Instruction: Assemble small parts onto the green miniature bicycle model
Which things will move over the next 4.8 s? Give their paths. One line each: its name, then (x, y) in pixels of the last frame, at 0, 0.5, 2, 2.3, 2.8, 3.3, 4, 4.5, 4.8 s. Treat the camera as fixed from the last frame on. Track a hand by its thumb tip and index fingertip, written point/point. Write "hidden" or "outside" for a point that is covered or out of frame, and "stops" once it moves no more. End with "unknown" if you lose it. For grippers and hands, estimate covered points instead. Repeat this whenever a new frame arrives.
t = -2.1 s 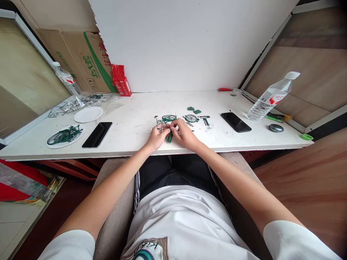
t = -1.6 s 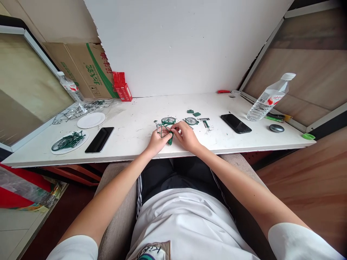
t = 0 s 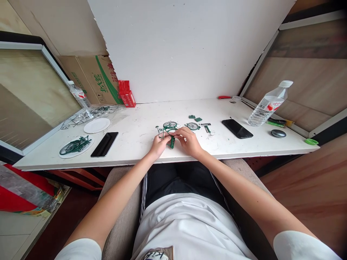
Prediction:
small thin screwdriver: hidden (178, 138) (185, 133) (189, 139) (189, 139) hidden hidden hidden hidden
right hand: (178, 135)/(172, 135) (173, 138)/(174, 138) (181, 135)/(180, 135) (205, 137)/(203, 137) (203, 136)/(202, 137) (181, 130)/(180, 132) (175, 136)/(175, 138) stops

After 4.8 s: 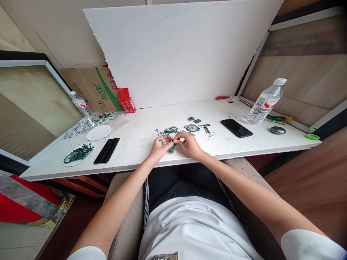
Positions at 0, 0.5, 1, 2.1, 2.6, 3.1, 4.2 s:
right hand: (175, 140)/(175, 142) (174, 141)/(174, 141) (174, 141)/(174, 140) (176, 142)/(176, 141) (175, 141)/(174, 141) (175, 141)/(173, 141) (184, 134)/(182, 135)

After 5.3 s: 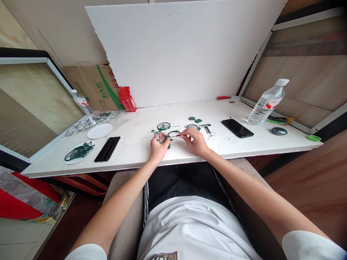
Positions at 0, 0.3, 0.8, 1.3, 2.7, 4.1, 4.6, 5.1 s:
right hand: (182, 135)/(179, 137) (183, 135)/(179, 137) (183, 135)/(179, 137) (182, 136)/(179, 136) (184, 137)/(178, 139) (180, 141)/(179, 141) stops

